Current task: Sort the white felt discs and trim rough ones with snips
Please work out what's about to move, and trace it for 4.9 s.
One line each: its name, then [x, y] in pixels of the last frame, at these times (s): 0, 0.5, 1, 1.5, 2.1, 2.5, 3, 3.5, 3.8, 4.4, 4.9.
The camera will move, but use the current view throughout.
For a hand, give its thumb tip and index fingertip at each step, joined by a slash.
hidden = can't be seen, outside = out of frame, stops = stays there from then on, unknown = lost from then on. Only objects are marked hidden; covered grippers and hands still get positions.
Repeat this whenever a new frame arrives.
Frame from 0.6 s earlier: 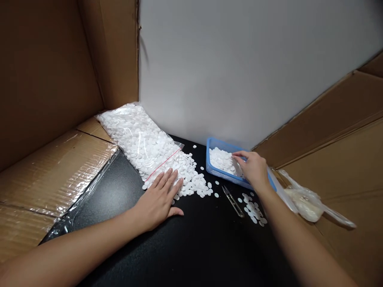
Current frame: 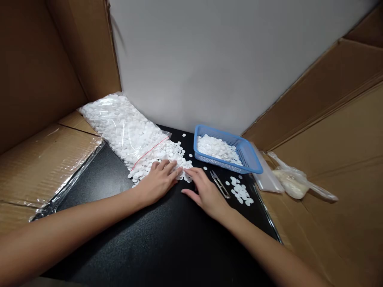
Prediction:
white felt disc: hidden hidden hidden hidden hidden hidden [191, 215] [191, 215] [189, 220] [194, 225] [194, 225]
left hand: [176, 179]/[182, 170] [180, 211]/[184, 208] [179, 216]/[183, 176] [182, 206]/[184, 196] [191, 201]/[189, 205] [189, 208]/[189, 215] [181, 203]/[186, 213] [176, 185]/[177, 191] [171, 184]/[173, 188] [177, 204]/[175, 204] [183, 214]/[177, 219]
right hand: [186, 187]/[184, 173] [188, 204]/[184, 197] [189, 200]/[187, 197] [195, 210]/[197, 215] [198, 204]/[201, 209] [197, 202]/[197, 205] [192, 202]/[192, 204] [204, 200]/[195, 202] [194, 215]/[190, 221] [189, 207]/[189, 214] [196, 207]/[195, 209]

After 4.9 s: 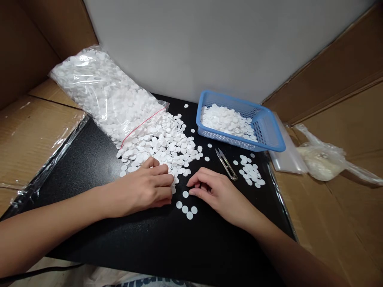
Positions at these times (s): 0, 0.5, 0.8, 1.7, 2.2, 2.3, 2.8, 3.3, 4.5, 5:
white felt disc: [185, 209] [185, 209] [184, 211] [184, 218] stops
left hand: [173, 199]/[166, 203] [170, 183]/[170, 188] [163, 175]/[164, 181] [162, 186]/[164, 184] [168, 186]/[166, 187] [170, 188]/[167, 188] [171, 178]/[170, 183] [170, 173]/[169, 178] [169, 185]/[169, 189] [168, 189]/[168, 195]
right hand: [190, 189]/[189, 191] [190, 198]/[188, 204] [185, 200]/[181, 207] [185, 191]/[192, 197] [181, 188]/[181, 194] [188, 184]/[187, 190] [188, 189]/[178, 189] [178, 185]/[176, 186] [184, 189]/[181, 192] [179, 189]/[176, 192]

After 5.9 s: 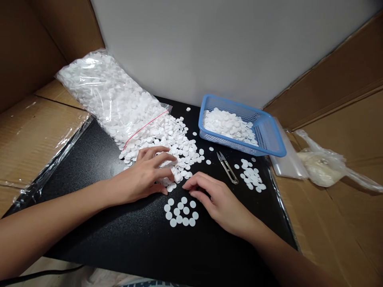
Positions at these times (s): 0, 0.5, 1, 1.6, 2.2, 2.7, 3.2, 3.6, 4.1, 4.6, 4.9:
metal thread snips: [227, 167] [228, 163] [242, 154] [210, 180] [206, 179] [206, 180] [205, 181] [210, 182] [228, 157] [232, 170] [232, 170]
white felt disc: hidden hidden hidden [198, 178] [196, 177] [197, 178] [198, 179] [198, 181] [171, 200] [160, 198] hidden
left hand: [168, 188]/[171, 183] [182, 196]/[185, 194] [204, 193]/[199, 195] [208, 180]/[205, 176] [205, 179]/[203, 159] [203, 179]/[204, 164] [203, 181]/[206, 165] [204, 181]/[208, 164] [170, 198]/[170, 206] [160, 201]/[166, 205] [165, 217]/[178, 222]
right hand: [193, 189]/[185, 193] [222, 162]/[228, 161] [238, 158]/[229, 154] [216, 183]/[201, 165] [213, 183]/[199, 166] [214, 183]/[198, 168] [213, 184]/[200, 170] [216, 180]/[202, 169] [228, 158]/[226, 149] [210, 175]/[204, 174] [191, 213]/[185, 213]

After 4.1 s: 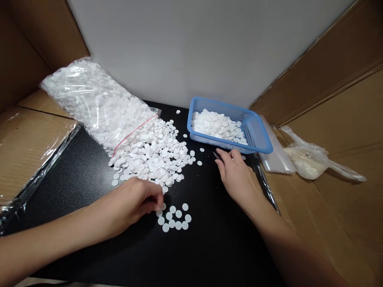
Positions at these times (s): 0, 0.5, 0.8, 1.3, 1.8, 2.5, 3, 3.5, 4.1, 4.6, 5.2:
metal thread snips: [218, 158] [221, 169] stops
white felt disc: [163, 206] [153, 205] hidden hidden hidden hidden hidden hidden hidden hidden hidden
left hand: [162, 204]/[162, 213] [152, 208]/[158, 212] [158, 224]/[170, 229] [159, 196]/[158, 197] [156, 197]/[159, 203] [154, 194]/[159, 201] [153, 193]/[155, 198] [152, 189]/[156, 192] [148, 199]/[155, 199] [148, 196]/[157, 205] [160, 227]/[170, 221]
right hand: [219, 159]/[217, 150] [201, 178]/[196, 177] [185, 218]/[178, 218] [169, 193]/[165, 196] [172, 196]/[170, 199] [171, 194]/[172, 200] [214, 176]/[215, 180] [231, 167]/[221, 169] [168, 201]/[162, 200] [178, 196]/[167, 197] [215, 191]/[195, 188]

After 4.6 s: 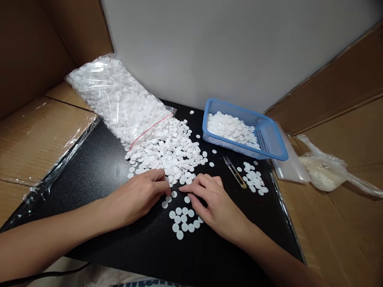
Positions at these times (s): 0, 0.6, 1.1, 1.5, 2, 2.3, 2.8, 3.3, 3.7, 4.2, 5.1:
left hand: [162, 189]/[169, 198] [174, 219]/[183, 215] [176, 235]/[191, 219] [174, 233]/[192, 221] [174, 233]/[191, 224] [174, 246]/[196, 223] [167, 185]/[172, 184] [173, 187]/[175, 192] [176, 183]/[176, 186] [178, 194]/[178, 198] [175, 190]/[180, 192]
right hand: [191, 192]/[180, 192] [228, 190]/[207, 186] [225, 200]/[213, 174] [213, 198]/[211, 172] [212, 192]/[217, 166] [213, 192]/[216, 166] [190, 182]/[188, 186] [199, 188]/[198, 196] [204, 184]/[201, 188] [200, 196]/[195, 200] [198, 183]/[194, 184]

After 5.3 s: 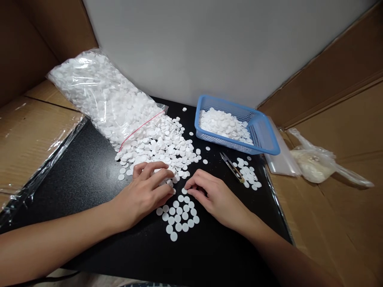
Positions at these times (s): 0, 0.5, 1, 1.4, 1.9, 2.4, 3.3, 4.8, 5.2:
left hand: [169, 189]/[171, 192] [163, 193]/[164, 197] [162, 196]/[166, 197] [164, 197]/[164, 203] [160, 197]/[162, 205] [165, 190]/[168, 186] [166, 185]/[166, 188] [158, 184]/[163, 188] [159, 186]/[160, 182]
right hand: [190, 187]/[186, 191] [179, 191]/[175, 193] [184, 187]/[185, 194] [188, 186]/[183, 192] [173, 190]/[171, 188] [186, 192]/[185, 199] [177, 193]/[175, 193] [181, 183]/[178, 181] [185, 194]/[185, 193]

